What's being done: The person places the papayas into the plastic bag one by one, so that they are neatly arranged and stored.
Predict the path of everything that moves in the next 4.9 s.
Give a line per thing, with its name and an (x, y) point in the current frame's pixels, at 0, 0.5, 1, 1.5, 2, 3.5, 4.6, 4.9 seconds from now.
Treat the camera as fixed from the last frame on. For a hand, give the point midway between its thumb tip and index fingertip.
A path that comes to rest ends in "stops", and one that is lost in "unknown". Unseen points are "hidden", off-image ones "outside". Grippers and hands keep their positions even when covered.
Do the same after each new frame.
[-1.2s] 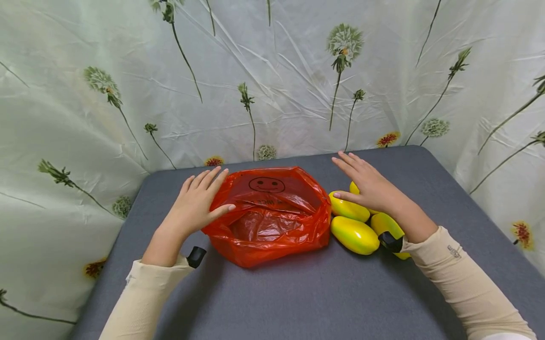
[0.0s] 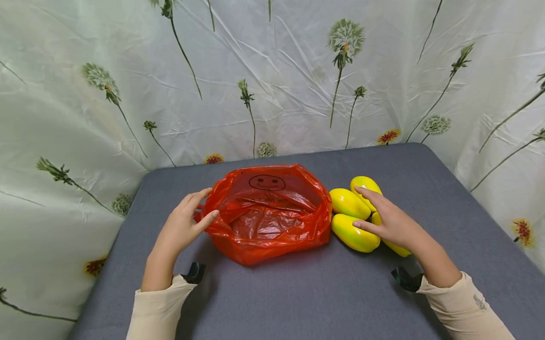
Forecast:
yellow papaya: (355, 233) (355, 233) (354, 232) (354, 228) (355, 212) (256, 211) (250, 228) (249, 229)
left hand: (211, 203) (208, 208) (207, 214) stops
right hand: (353, 207) (354, 224) (354, 234) (356, 231) (357, 220) (257, 214) (248, 229) (248, 224)

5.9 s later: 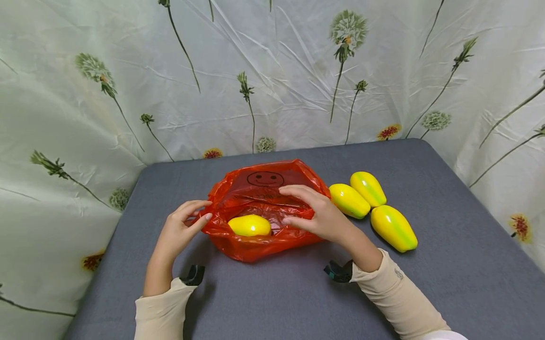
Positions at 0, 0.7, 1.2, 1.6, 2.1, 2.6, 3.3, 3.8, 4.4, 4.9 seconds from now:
yellow papaya: (394, 228) (394, 228) (394, 228) (394, 228) (391, 226) (392, 225) (391, 218) (383, 207) (357, 190) (311, 188)
right hand: (281, 208) (333, 206) (364, 209) (385, 215) (390, 220) (392, 220) (393, 215) (385, 206) (354, 191) (308, 191)

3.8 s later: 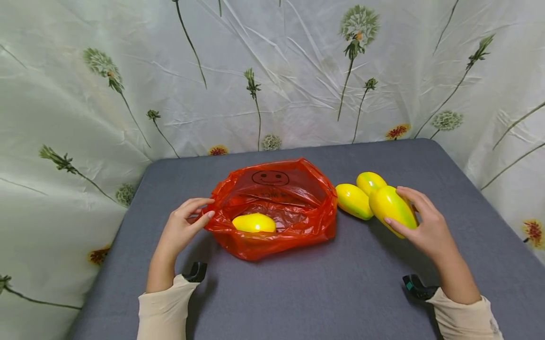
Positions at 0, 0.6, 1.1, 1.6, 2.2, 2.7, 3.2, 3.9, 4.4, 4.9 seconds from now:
yellow papaya: (393, 211) (366, 194) (319, 190) (278, 194) (283, 204) (284, 213) stops
right hand: (393, 208) (362, 192) (315, 191) (274, 193) (277, 202) (278, 212) (278, 208) (292, 195) (326, 187) (345, 190)

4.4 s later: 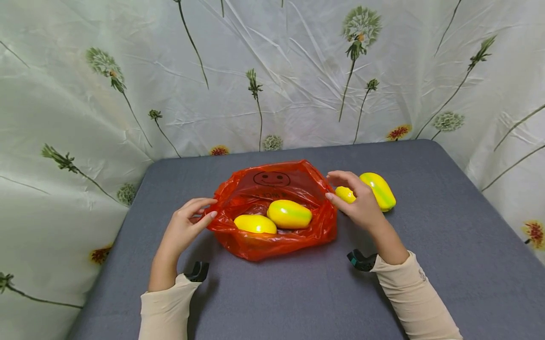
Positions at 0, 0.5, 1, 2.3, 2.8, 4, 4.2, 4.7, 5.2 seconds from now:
yellow papaya: (348, 196) (353, 199) (354, 196) (352, 185) (330, 188) (259, 198) (257, 200) (253, 204) (252, 202)
right hand: (328, 188) (347, 190) (349, 194) (350, 185) (329, 191) (255, 197) (254, 199) (254, 202) (255, 203)

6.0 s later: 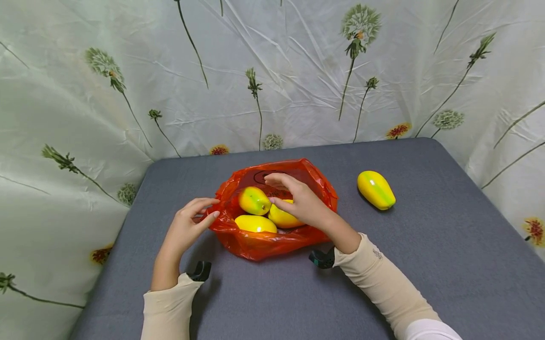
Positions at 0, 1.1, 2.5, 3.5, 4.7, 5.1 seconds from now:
yellow papaya: (376, 190) (376, 190) (379, 182) (345, 175) (280, 192) (284, 187)
right hand: (264, 190) (358, 170) (380, 177) (347, 176) (276, 192) (280, 187)

